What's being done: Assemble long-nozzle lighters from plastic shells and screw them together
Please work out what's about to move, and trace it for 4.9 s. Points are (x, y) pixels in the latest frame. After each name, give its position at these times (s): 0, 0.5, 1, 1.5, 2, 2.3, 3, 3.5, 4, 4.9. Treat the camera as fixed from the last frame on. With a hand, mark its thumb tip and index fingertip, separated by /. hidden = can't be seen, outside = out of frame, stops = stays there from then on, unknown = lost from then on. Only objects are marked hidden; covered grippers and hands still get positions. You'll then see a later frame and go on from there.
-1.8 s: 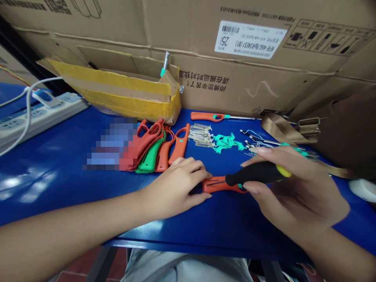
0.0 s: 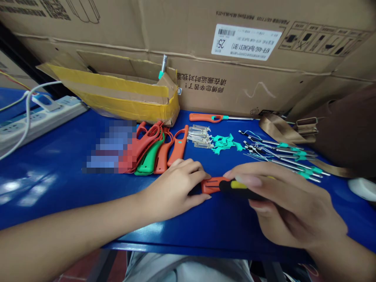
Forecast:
black and yellow screwdriver: (241, 186) (244, 188) (247, 182) hidden hidden hidden (238, 187) (234, 124) (207, 113) (216, 111)
assembled orange lighter: (215, 186) (215, 185) (215, 185) (216, 186) (215, 186) (223, 187) (216, 185) (218, 122) (202, 115) (206, 115)
left hand: (209, 195)/(210, 185) (210, 195)/(209, 185) (210, 196)/(210, 184) (211, 193)/(210, 185) (211, 197)/(207, 185) (207, 198)/(208, 186) (200, 192)/(204, 181) (186, 167)/(182, 153) (180, 163)/(179, 150) (182, 163)/(181, 148)
right hand: (247, 197)/(231, 178) (236, 199)/(229, 177) (238, 195)/(232, 160) (228, 189)/(230, 169) (230, 193)/(236, 175) (257, 186)/(280, 145) (228, 197)/(220, 182) (227, 129)/(223, 121) (205, 118)/(205, 112) (210, 120)/(210, 112)

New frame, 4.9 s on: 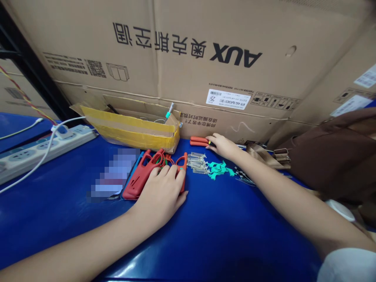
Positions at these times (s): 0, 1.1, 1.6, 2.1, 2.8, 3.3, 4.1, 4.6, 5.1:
black and yellow screwdriver: (211, 143) (232, 150) (248, 156) stops
orange shell half: (183, 167) (184, 169) (186, 164) (224, 200) (220, 205) (220, 211) (223, 212) (228, 213) (228, 200)
orange shell half: hidden hidden hidden (223, 204) (219, 209) (218, 203) (219, 196) (222, 193) (213, 184)
left hand: (183, 188)/(182, 174) (186, 186)/(181, 169) (178, 175)/(178, 159) (205, 209)/(213, 190) (209, 214)/(210, 206) (204, 211)/(208, 201) (205, 207)/(215, 200) (205, 212)/(217, 204) (201, 201)/(207, 196)
right hand: (206, 148)/(205, 141) (230, 150)/(223, 150) (230, 159)/(224, 153) (222, 209)/(217, 194) (219, 216)/(223, 202) (223, 207)/(228, 208) (221, 222)/(216, 208) (228, 201)/(225, 198) (247, 204)/(250, 209)

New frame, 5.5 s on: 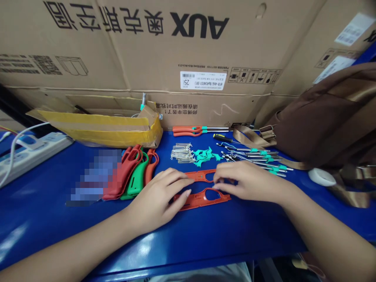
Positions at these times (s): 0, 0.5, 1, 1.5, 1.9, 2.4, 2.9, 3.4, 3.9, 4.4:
orange shell half: (201, 199) (204, 197) (205, 196) (200, 190) (198, 191) (199, 190) (196, 191) (197, 193) (202, 191) (201, 188)
metal nozzle tube with wires: hidden hidden (248, 166) (232, 169) (231, 181) (232, 181) (232, 181) (224, 184) (232, 181) (227, 186)
teal plastic trigger: hidden hidden hidden hidden hidden (219, 162) (200, 175) (197, 186) (194, 188) (191, 186)
left hand: (188, 192)/(197, 185) (192, 205)/(199, 195) (192, 203)/(200, 193) (188, 198)/(195, 188) (189, 199)/(193, 190) (188, 198)/(195, 192) (189, 190)/(194, 175) (189, 193)/(191, 195) (187, 196)/(187, 200) (185, 193)/(185, 198)
right hand: (215, 187)/(216, 187) (257, 169)/(254, 171) (252, 170)/(251, 170) (235, 174)/(235, 173) (232, 180)/(230, 183) (224, 161)/(225, 165) (212, 176)/(212, 180) (209, 186)/(202, 180) (237, 183)/(231, 182) (230, 187)/(230, 189)

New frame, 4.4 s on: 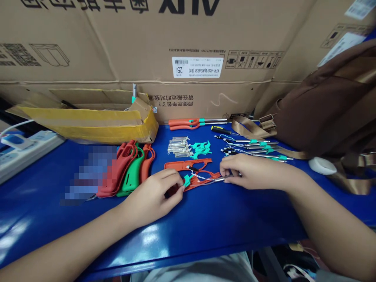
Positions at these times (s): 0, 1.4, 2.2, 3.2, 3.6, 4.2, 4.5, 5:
orange shell half: (199, 182) (198, 183) (194, 183) (194, 184) (195, 184) (194, 184) (196, 183) (191, 183)
teal plastic trigger: (188, 180) (190, 181) (189, 175) (191, 178) (192, 178) (194, 178) (197, 179) (199, 173)
left hand: (182, 188)/(182, 193) (183, 189)/(184, 192) (182, 182)/(182, 188) (185, 184)/(185, 189) (184, 184)/(184, 189) (186, 186)/(187, 187) (188, 187)/(189, 189) (190, 187)/(191, 182)
right hand: (228, 180)/(228, 181) (210, 184)/(208, 184) (210, 186)/(211, 186) (206, 187)/(211, 187) (214, 189)/(212, 190) (205, 182)/(209, 187) (204, 180)/(203, 178) (208, 171)/(208, 174)

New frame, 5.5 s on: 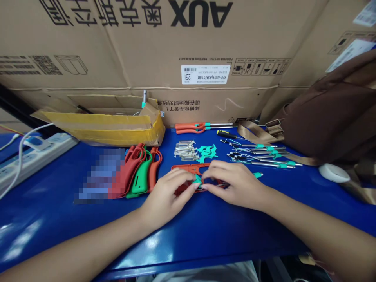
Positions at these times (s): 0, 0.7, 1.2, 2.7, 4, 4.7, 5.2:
teal plastic trigger: (198, 180) (204, 181) stops
left hand: (197, 185)/(198, 185) (195, 184)/(198, 185) (191, 190)/(193, 192) (193, 183)/(197, 182) (191, 192)/(198, 179) (192, 192)/(199, 183) (192, 192)/(200, 184)
right hand: (203, 185)/(201, 181) (212, 182)/(213, 183) (213, 185)/(215, 189) (207, 186)/(211, 189) (209, 183)/(212, 188) (210, 184)/(211, 188) (210, 186)/(213, 191)

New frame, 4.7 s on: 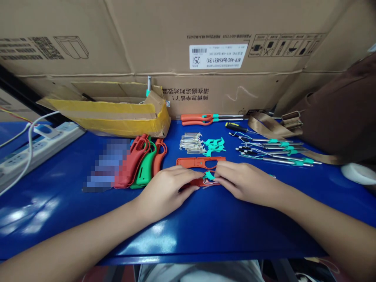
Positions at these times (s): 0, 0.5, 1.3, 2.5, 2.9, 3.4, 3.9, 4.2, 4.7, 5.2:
orange shell half: (200, 182) (200, 183) (203, 185) (211, 183) (211, 182) (212, 179) stops
teal plastic trigger: (209, 175) (209, 178) (211, 179) (213, 183) (212, 182) (210, 179) stops
left hand: (197, 186)/(205, 178) (198, 186)/(207, 179) (200, 190)/(210, 178) (199, 197)/(214, 183) (200, 193)/(215, 183) (198, 192)/(213, 183) (198, 191)/(212, 183) (199, 194)/(210, 184) stops
right hand: (217, 179)/(217, 184) (216, 181)/(220, 187) (218, 181)/(220, 187) (216, 187)/(224, 186) (224, 194)/(219, 191) (224, 181)/(224, 181) (224, 182)/(226, 184) (221, 184)/(219, 185) (223, 184)/(221, 187) (226, 183)/(226, 186)

